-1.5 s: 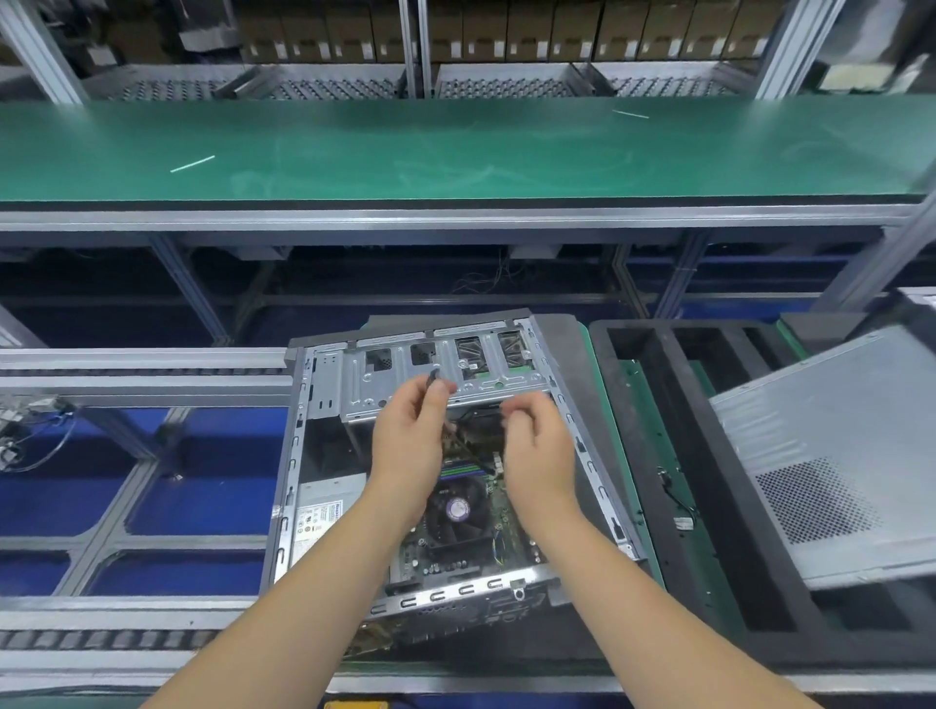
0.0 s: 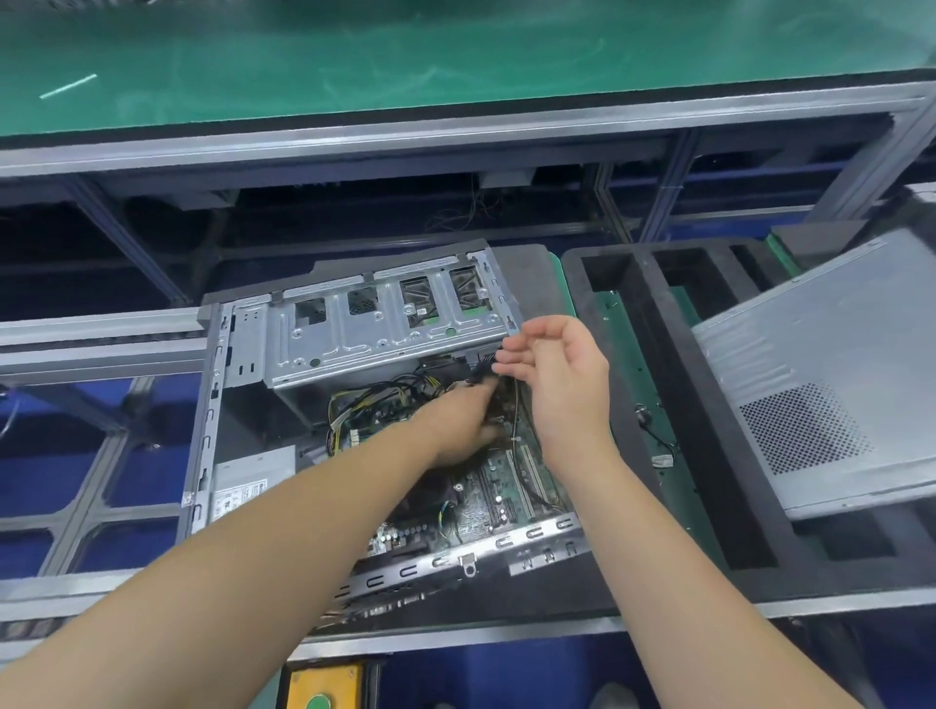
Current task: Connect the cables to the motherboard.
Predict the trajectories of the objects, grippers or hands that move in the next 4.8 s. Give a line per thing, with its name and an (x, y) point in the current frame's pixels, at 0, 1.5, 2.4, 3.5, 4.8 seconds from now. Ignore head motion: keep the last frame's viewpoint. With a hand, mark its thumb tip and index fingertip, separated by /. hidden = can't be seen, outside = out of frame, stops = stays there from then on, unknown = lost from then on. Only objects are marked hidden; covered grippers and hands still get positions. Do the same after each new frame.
thin black cable with connector: (515, 395) (511, 408) (513, 407) (516, 423) hidden
left hand: (499, 431)/(497, 385) (482, 407)/(491, 399) (488, 408)/(498, 407) (493, 411)/(502, 408) outside
right hand: (540, 350)/(522, 335) (529, 350)/(514, 344) (526, 359)/(510, 347) (528, 367)/(509, 350) outside

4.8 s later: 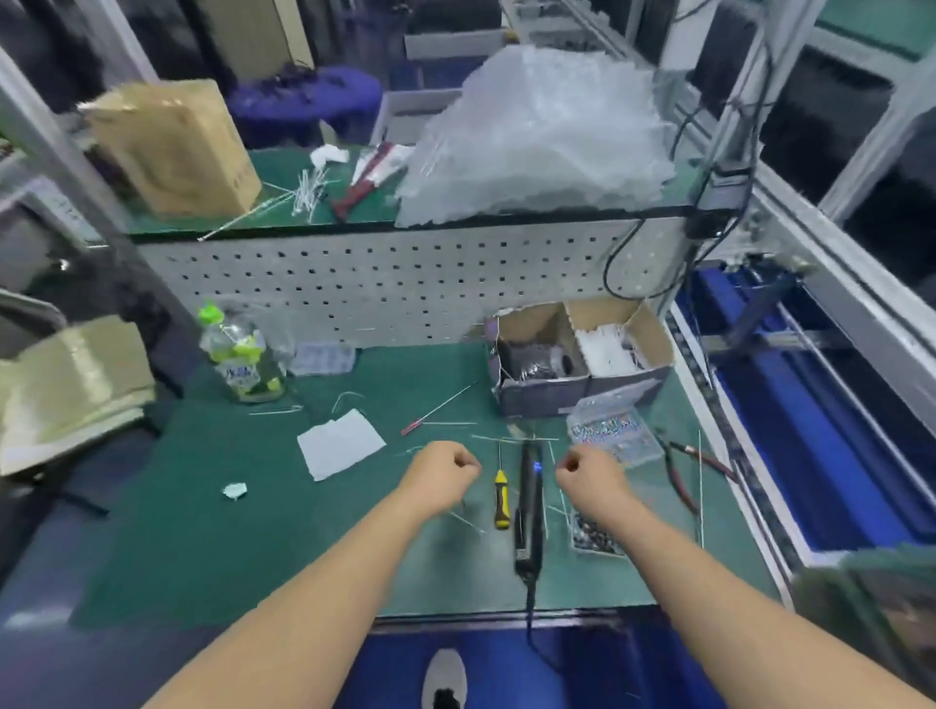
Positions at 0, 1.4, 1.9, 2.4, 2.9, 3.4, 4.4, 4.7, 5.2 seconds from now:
orange-handled screwdriver: (702, 526) (702, 526) (738, 548) (731, 574) (702, 555) (702, 555) (702, 555) (702, 555) hidden
white zip tie: hidden hidden hidden hidden hidden hidden (537, 445) (601, 413) outside
left hand: (471, 471)/(478, 478) (565, 403)/(575, 415) (716, 394)/(722, 402) (653, 443)/(657, 456) (501, 461)/(500, 468) (510, 446)/(511, 444) (525, 439)/(529, 445) (596, 405)/(600, 427) outside
right hand: (564, 476)/(558, 481) (584, 405)/(585, 414) (736, 427)/(735, 435) (730, 496)/(738, 512) (581, 507)/(572, 505) (570, 488)/(559, 485) (566, 486)/(559, 485) (604, 423)/(612, 430) outside

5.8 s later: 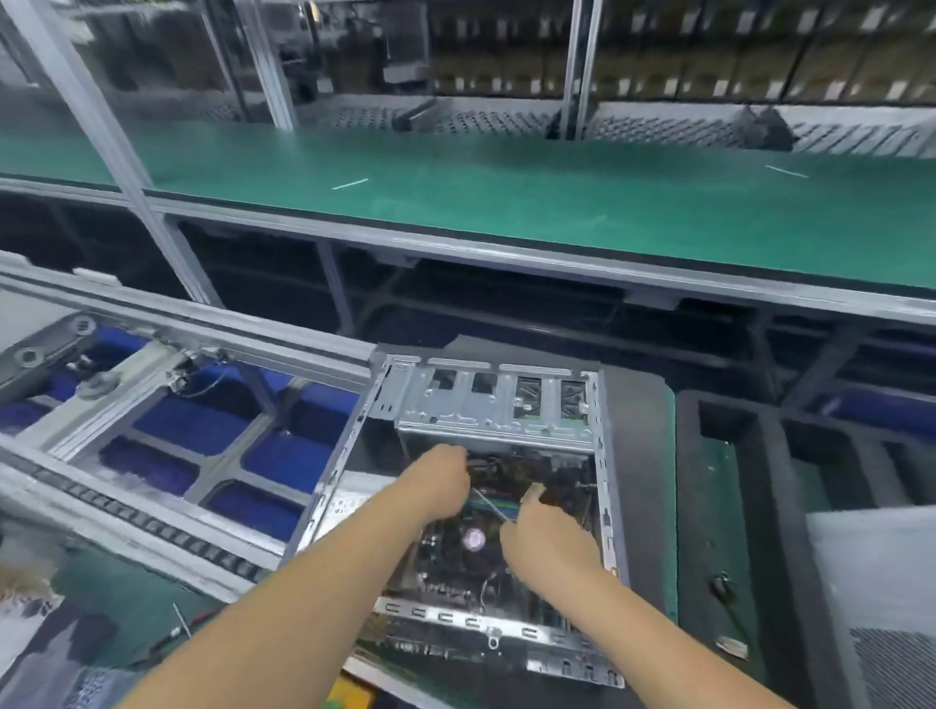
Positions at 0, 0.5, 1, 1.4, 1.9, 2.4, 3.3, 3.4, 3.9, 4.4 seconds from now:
white zip tie: (493, 506) (492, 477) (493, 480) (487, 479) hidden hidden hidden hidden hidden hidden
black and yellow cable bundle: (490, 474) (505, 473) (502, 466) (493, 467) (486, 460) stops
left hand: (456, 472)/(458, 470) (465, 473)/(474, 468) (467, 463)/(471, 474) (478, 464)/(471, 475) (468, 464)/(469, 466) (459, 456)/(463, 460) (458, 459)/(464, 462) (459, 461)/(466, 466) (458, 459)/(465, 467) (476, 461)/(479, 470)
right hand: (521, 523)/(528, 507) (501, 505)/(498, 520) (499, 500)/(497, 509) (498, 512)/(501, 515) (495, 490)/(481, 501) (485, 487)/(475, 501) (489, 474)/(473, 473) (489, 473)/(475, 475) (492, 477)/(480, 473) (491, 482)/(487, 472)

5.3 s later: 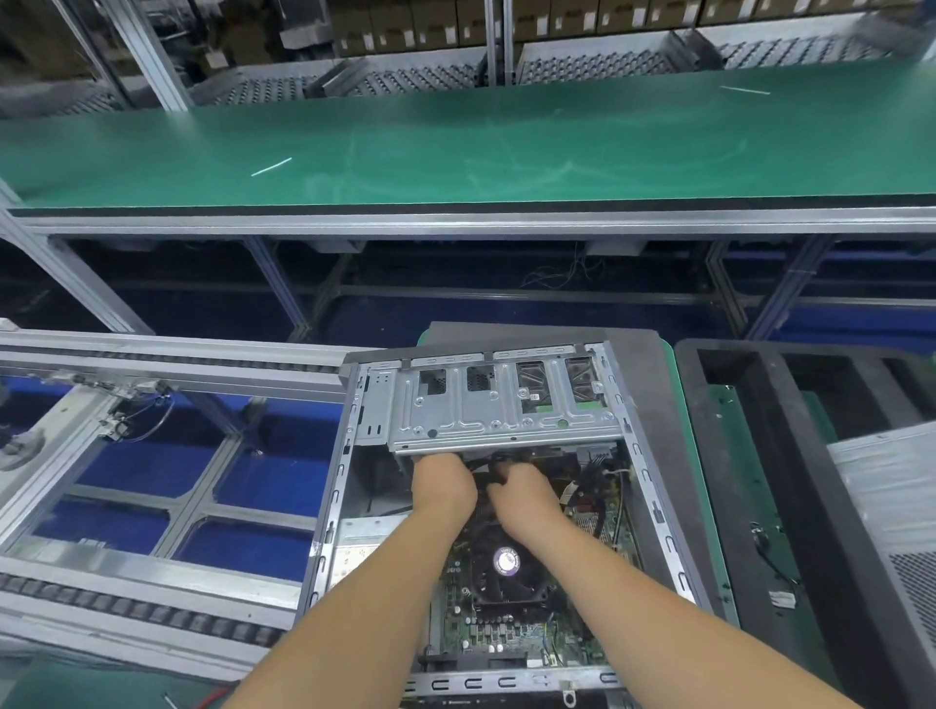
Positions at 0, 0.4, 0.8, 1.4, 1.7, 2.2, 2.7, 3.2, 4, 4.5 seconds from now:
left hand: (446, 464)/(451, 466) (442, 469)/(450, 472) (464, 455)/(462, 470) (443, 475)/(447, 476) (463, 463)/(464, 443) (445, 476)/(447, 468) (460, 474)/(468, 452) (478, 476)/(487, 488) (475, 469)/(481, 473) (472, 475)/(476, 479)
right hand: (496, 484)/(492, 467) (496, 484)/(498, 462) (498, 487)/(491, 483) (497, 486)/(495, 464) (494, 488)/(487, 489) (497, 482)/(493, 489) (500, 487)/(495, 462) (507, 481)/(493, 481) (506, 486)/(498, 466) (500, 491)/(489, 481)

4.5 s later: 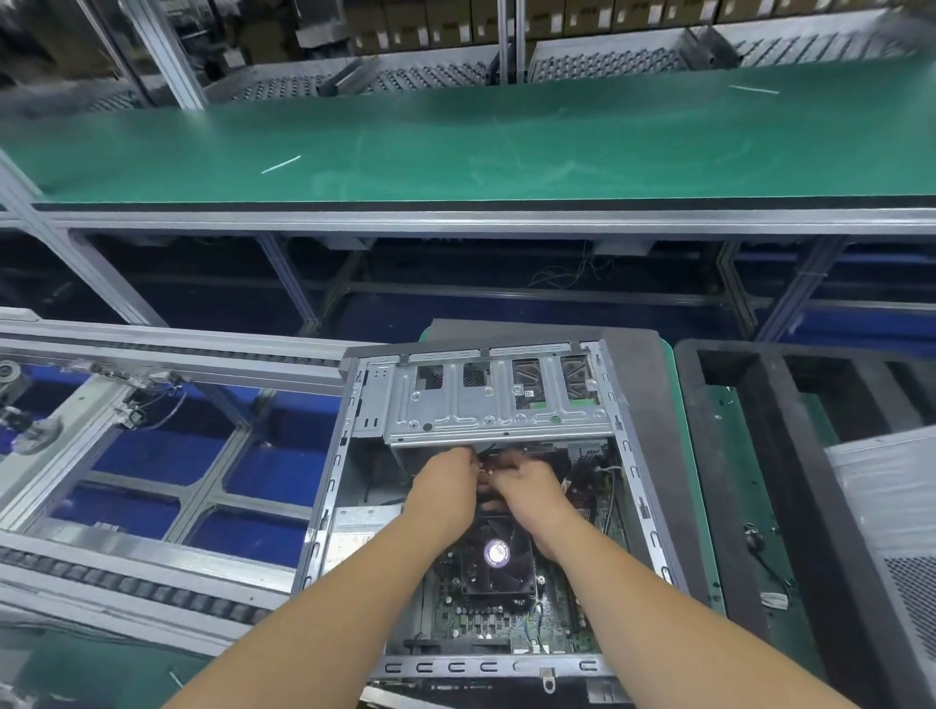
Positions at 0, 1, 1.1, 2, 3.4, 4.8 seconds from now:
right hand: (494, 484)/(483, 474) (488, 480)/(484, 473) (489, 480)/(484, 474) (498, 482)/(493, 494) (490, 479)/(488, 477) (497, 483)/(488, 482)

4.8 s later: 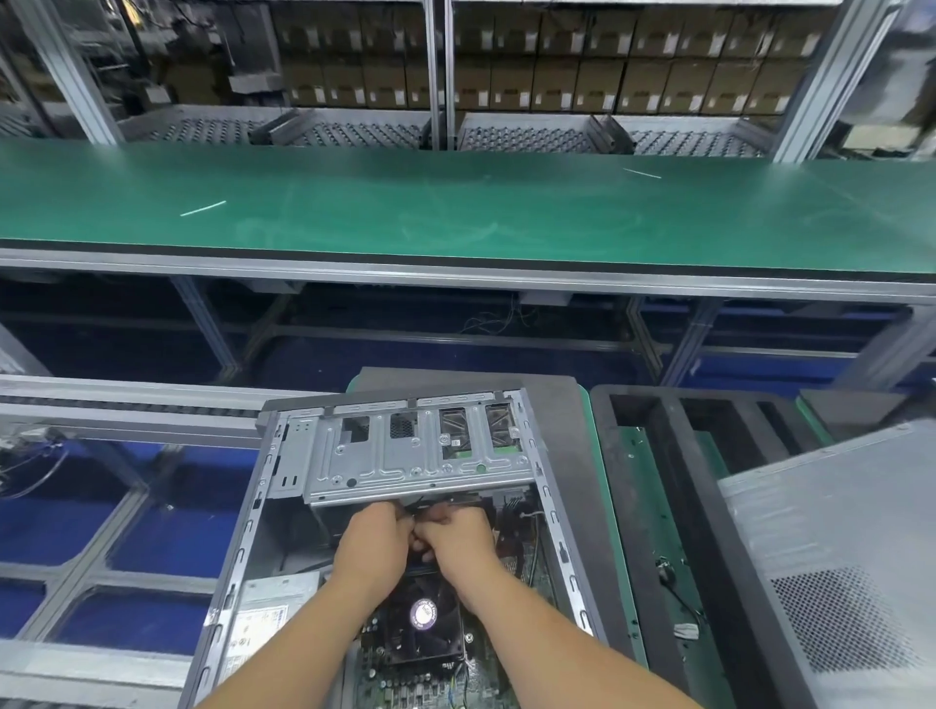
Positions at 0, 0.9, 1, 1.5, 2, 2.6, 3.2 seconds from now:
left hand: (403, 517)/(408, 538) (400, 516)/(405, 531) (399, 517)/(401, 529) (393, 525)/(409, 518) (401, 518)/(415, 512) (401, 524)/(416, 533) (406, 541)/(402, 543)

